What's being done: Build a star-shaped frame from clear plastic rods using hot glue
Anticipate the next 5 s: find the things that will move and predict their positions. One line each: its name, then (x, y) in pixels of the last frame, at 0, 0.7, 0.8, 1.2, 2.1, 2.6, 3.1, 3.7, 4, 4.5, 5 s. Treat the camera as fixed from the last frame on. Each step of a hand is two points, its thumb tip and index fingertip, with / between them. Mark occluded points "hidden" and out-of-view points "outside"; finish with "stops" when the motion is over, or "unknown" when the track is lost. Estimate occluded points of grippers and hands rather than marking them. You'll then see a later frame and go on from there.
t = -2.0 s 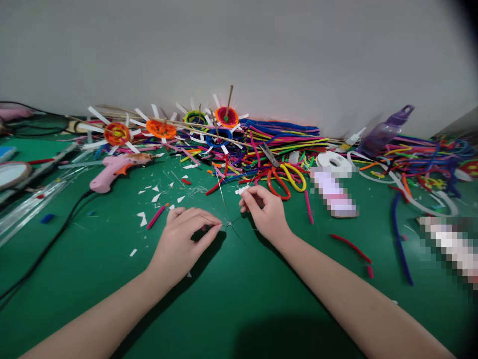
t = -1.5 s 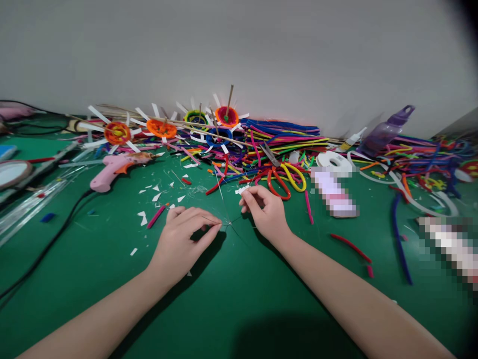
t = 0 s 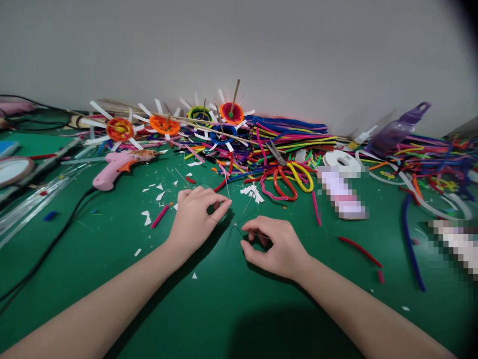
clear plastic rod cross frame: (235, 225) (234, 224) (234, 224) (234, 223) (232, 222) (230, 228) (226, 224) (217, 229) (218, 232) (222, 230) (218, 233)
left hand: (230, 203)/(227, 207) (230, 202)/(227, 208) (229, 202)/(226, 209) (229, 203)/(226, 209) (224, 200)/(223, 206) (226, 206)/(224, 211) (219, 229)/(216, 224) (221, 230)/(222, 232) (222, 231)/(222, 239) (225, 233)/(227, 236) (222, 231)/(224, 241)
right hand: (246, 243)/(242, 233) (247, 235)/(246, 241) (246, 235)/(246, 241) (246, 234)/(246, 242) (261, 219)/(255, 216) (236, 229)/(234, 227) (236, 221)/(232, 222) (227, 232)/(222, 234) (226, 237)/(220, 237) (230, 234)/(225, 236) (225, 240)/(220, 242)

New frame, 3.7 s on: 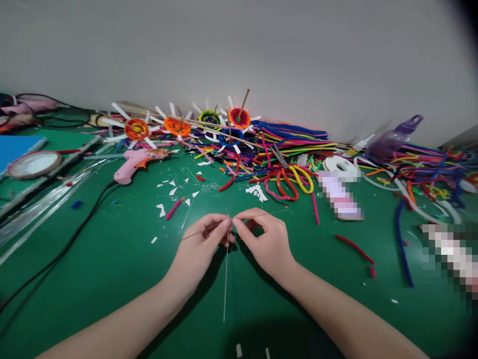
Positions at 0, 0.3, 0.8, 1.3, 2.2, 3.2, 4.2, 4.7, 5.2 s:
clear plastic rod cross frame: (229, 219) (230, 222) (233, 221) (230, 223) (233, 221) (232, 226) (239, 235) (240, 234) (228, 224)
left hand: (234, 220)/(233, 224) (234, 221)/(233, 229) (237, 223)/(237, 226) (233, 221)/(234, 231) (236, 221)/(239, 223) (237, 224)/(237, 231) (246, 235)/(243, 246) (246, 235)/(244, 248) (231, 222)/(227, 235)
right hand: (238, 222)/(234, 224) (237, 226)/(232, 227) (241, 225)/(236, 226) (237, 229)/(231, 231) (241, 225)/(237, 225) (237, 229)/(235, 233) (242, 231)/(241, 231) (241, 228)/(243, 226) (233, 249)/(228, 236)

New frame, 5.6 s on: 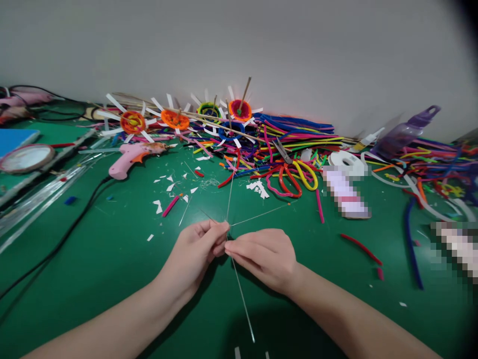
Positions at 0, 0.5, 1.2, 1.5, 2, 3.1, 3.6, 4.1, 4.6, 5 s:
clear plastic rod cross frame: (227, 226) (229, 222) (243, 227) (239, 225) (241, 229) (241, 228) (237, 231) (231, 228) (233, 230) (233, 240)
left hand: (232, 221)/(218, 241) (234, 222)/(230, 235) (236, 237)/(240, 234) (233, 233)/(238, 234) (237, 236)/(241, 237) (231, 231)/(234, 230) (240, 227)/(237, 237) (232, 220)/(228, 235) (238, 231)/(234, 240) (239, 244)/(226, 255)
right hand: (234, 257)/(225, 254) (240, 238)/(238, 236) (244, 219)/(247, 226) (238, 225)/(238, 226) (239, 226)/(242, 234) (240, 226)/(247, 234) (238, 234)/(243, 242) (239, 237)/(236, 233) (240, 242)/(235, 240) (246, 251)/(239, 248)

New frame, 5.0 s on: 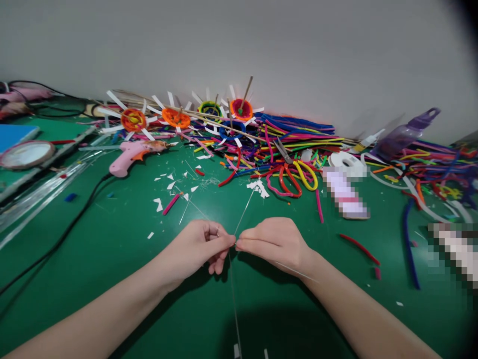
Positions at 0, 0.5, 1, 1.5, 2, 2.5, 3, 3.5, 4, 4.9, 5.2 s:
clear plastic rod cross frame: (234, 238) (233, 240) (232, 234) (227, 223) (227, 221) (225, 218) (228, 220) (233, 228) (231, 226) (234, 230) (240, 234)
left hand: (239, 242)/(226, 253) (239, 247)/(227, 253) (236, 230)/(226, 246) (233, 221)/(222, 234) (232, 219)/(224, 235) (230, 218)/(223, 232) (234, 219)/(224, 236) (236, 225)/(229, 241) (236, 223)/(227, 241) (239, 227)/(234, 244) (244, 233)/(240, 252)
right hand: (246, 250)/(239, 246) (246, 250)/(237, 248) (243, 247)/(241, 242) (248, 226)/(241, 235) (246, 222)/(235, 225) (240, 231)/(234, 241) (232, 246)/(230, 254) (231, 244)/(234, 253) (231, 240)/(231, 249) (246, 226)/(241, 223) (244, 237)/(236, 229)

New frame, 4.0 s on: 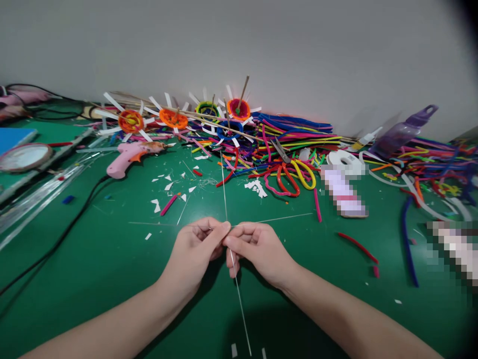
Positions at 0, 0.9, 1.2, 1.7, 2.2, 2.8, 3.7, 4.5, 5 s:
clear plastic rod cross frame: (227, 226) (231, 230) (236, 234) (233, 233) (238, 228) (238, 234) (240, 232) (258, 203) (261, 200)
left hand: (232, 223)/(223, 241) (235, 227)/(230, 244) (240, 233)/(236, 252) (237, 232)/(235, 245) (236, 229)/(240, 234) (234, 235)/(229, 248) (231, 236)/(222, 247) (224, 221)/(224, 231) (216, 164)/(193, 180)
right hand: (227, 240)/(227, 249) (243, 226)/(238, 223) (241, 237)/(232, 229) (234, 239)/(231, 233) (237, 230)/(236, 230) (234, 233)/(239, 236) (235, 232)/(239, 234) (259, 201)/(259, 206) (262, 197)/(261, 202)

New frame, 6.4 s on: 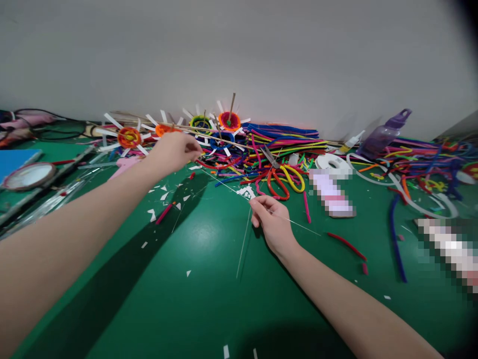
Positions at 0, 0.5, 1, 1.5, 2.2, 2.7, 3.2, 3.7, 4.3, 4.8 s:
clear plastic rod cross frame: (252, 201) (252, 201) (253, 201) (241, 210) (231, 212) (232, 214) (230, 214) (229, 212) (222, 190) (231, 181)
bent red pipe cleaner: (205, 164) (206, 160) (215, 165) (210, 173) (210, 173) (210, 173) (210, 173) (210, 173) (210, 173) hidden
left hand: (201, 154)/(199, 154) (205, 147)/(210, 146) (215, 164)/(217, 159) (242, 208)/(238, 215) (237, 212)/(237, 218) (236, 214)/(234, 222) (235, 212)/(234, 222) (233, 211)/(233, 220) (225, 191)/(224, 190) (231, 185)/(231, 181)
right hand: (251, 199)/(252, 204) (252, 199)/(252, 204) (255, 199)/(256, 206) (242, 212)/(240, 215) (240, 218)/(234, 215) (240, 216)/(237, 220) (242, 214)/(236, 218) (247, 211)/(233, 217) (255, 200)/(254, 192) (285, 184)/(284, 179)

